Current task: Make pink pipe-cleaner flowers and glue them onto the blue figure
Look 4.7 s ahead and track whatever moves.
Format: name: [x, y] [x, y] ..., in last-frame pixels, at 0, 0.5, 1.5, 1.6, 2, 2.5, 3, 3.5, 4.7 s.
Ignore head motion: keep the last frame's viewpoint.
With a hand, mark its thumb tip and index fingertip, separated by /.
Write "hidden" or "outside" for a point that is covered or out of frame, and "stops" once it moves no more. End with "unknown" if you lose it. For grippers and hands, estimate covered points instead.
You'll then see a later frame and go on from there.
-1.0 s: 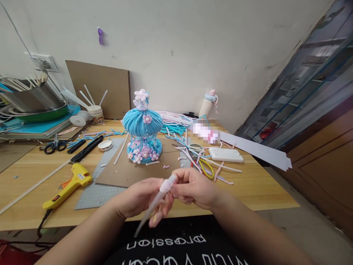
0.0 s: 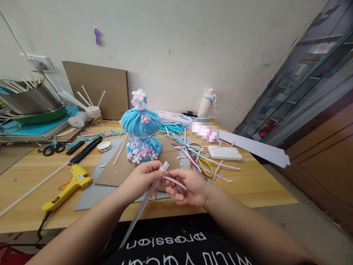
pale pink pipe cleaner: [164, 173] [165, 174] [166, 168] [170, 178] [173, 199] [180, 181] [171, 179] [168, 167] [166, 168]
pair of translucent glue sticks: [144, 205] [141, 210] [144, 196] [156, 188] [161, 206] [114, 171] [103, 184] stops
left hand: [169, 170]/[164, 179] [171, 174]/[163, 184] [165, 174]/[162, 184] [167, 182]/[162, 192] [159, 206]/[152, 218] [120, 168]/[119, 166] [170, 170]/[169, 174] [167, 163]/[165, 166] [169, 171]/[168, 166]
right hand: [168, 173]/[168, 184] [166, 183]/[172, 188] [171, 176]/[172, 177] [170, 180]/[167, 176] [166, 201]/[171, 199] [177, 174]/[172, 169] [168, 170]/[165, 167] [173, 164]/[170, 161] [172, 168]/[177, 173]

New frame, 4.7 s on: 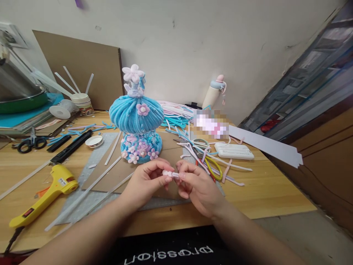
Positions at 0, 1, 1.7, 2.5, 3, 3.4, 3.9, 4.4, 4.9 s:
pale pink pipe cleaner: [170, 174] [169, 175] [168, 177] [168, 172] [169, 177] [171, 175] [173, 182] stops
left hand: [173, 179]/[173, 172] [174, 177]/[171, 175] [176, 180]/[173, 175] [177, 180]/[173, 177] [176, 180]/[170, 181] [176, 177]/[170, 178] [179, 186]/[173, 186] [171, 184]/[171, 188] [177, 186]/[176, 182]
right hand: [178, 175]/[184, 181] [176, 172]/[175, 175] [173, 171]/[173, 173] [173, 179]/[172, 192] [185, 181]/[193, 193] [177, 178]/[177, 180] [181, 180]/[185, 198] [180, 178]/[180, 178] [175, 177]/[180, 190]

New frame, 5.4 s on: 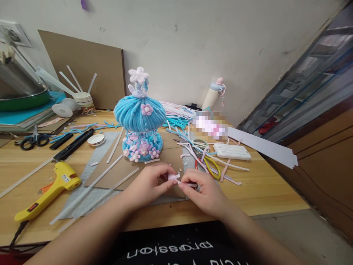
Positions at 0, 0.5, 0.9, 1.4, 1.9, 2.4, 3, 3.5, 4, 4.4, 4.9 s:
pale pink pipe cleaner: [174, 178] [171, 180] [170, 178] [172, 180] [176, 193] [175, 175] [170, 178] [170, 178] [170, 178] [169, 183] [167, 188]
left hand: [176, 180]/[177, 179] [180, 183]/[176, 187] [179, 181]/[175, 185] [180, 183]/[174, 185] [179, 196]/[174, 198] [175, 174]/[169, 172] [175, 168]/[169, 175] [175, 169]/[168, 175] [173, 171]/[170, 177] [174, 178]/[171, 184] [176, 181]/[171, 192]
right hand: [180, 184]/[185, 191] [180, 185]/[183, 191] [188, 169]/[185, 167] [183, 172]/[183, 177] [183, 183]/[185, 183] [187, 174]/[186, 165] [171, 185]/[171, 177] [172, 182]/[171, 182] [175, 180]/[172, 179] [178, 184]/[172, 183] [178, 185]/[175, 184]

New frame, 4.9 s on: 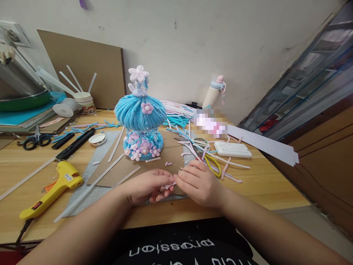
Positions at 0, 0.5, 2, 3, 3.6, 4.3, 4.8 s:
pale pink pipe cleaner: [168, 186] [173, 187] [178, 179] [178, 182] [179, 174] [180, 187] [178, 184]
left hand: [177, 179]/[172, 190] [178, 181]/[174, 194] [180, 179]/[174, 194] [180, 181]/[172, 195] [177, 176]/[171, 189] [179, 187]/[176, 190] [181, 182]/[173, 196]
right hand: [179, 182]/[176, 181] [181, 184]/[179, 183] [182, 182]/[180, 182] [183, 186]/[183, 190] [188, 168]/[187, 178] [181, 184]/[188, 192] [182, 187]/[183, 195]

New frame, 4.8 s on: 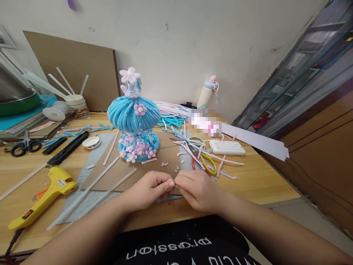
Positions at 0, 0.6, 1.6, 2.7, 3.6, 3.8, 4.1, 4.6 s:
pale pink pipe cleaner: [174, 184] [171, 168] [168, 164] [164, 164] [173, 169] [174, 169] [170, 168] [165, 163]
red and yellow scissors: [200, 156] [198, 157] [206, 147] [189, 188] [190, 185] [190, 184] [189, 170] [190, 143]
left hand: [177, 182]/[169, 197] [169, 171]/[171, 177] [167, 164]/[169, 172] [169, 164]/[168, 176] [176, 166]/[175, 175] [178, 165]/[176, 174] [175, 165]/[175, 174] [167, 162]/[162, 164]
right hand: [178, 186]/[179, 194] [199, 149]/[200, 159] [210, 148]/[205, 150] [176, 195]/[189, 195] [179, 176]/[181, 195] [177, 173]/[183, 193] [179, 165]/[186, 178] [173, 152]/[173, 154]

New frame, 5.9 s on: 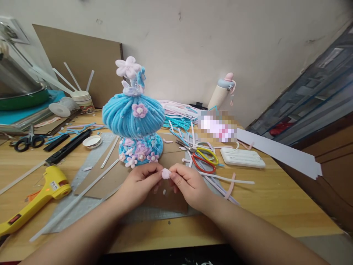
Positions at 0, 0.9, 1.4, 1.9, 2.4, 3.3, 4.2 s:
pale pink pipe cleaner: [166, 174] [168, 176] [166, 176] [169, 183] [166, 172] [165, 172] [166, 175]
left hand: [166, 172]/[164, 182] [166, 176]/[169, 175] [168, 179]/[168, 178] [171, 179]/[167, 185] [166, 168]/[163, 170] [166, 175]/[165, 173] [164, 177]/[167, 175]
right hand: [170, 174]/[169, 183] [170, 175]/[171, 184] [168, 172]/[172, 184] [173, 179]/[178, 182] [173, 169]/[175, 177] [168, 176]/[169, 179] [168, 167]/[169, 176]

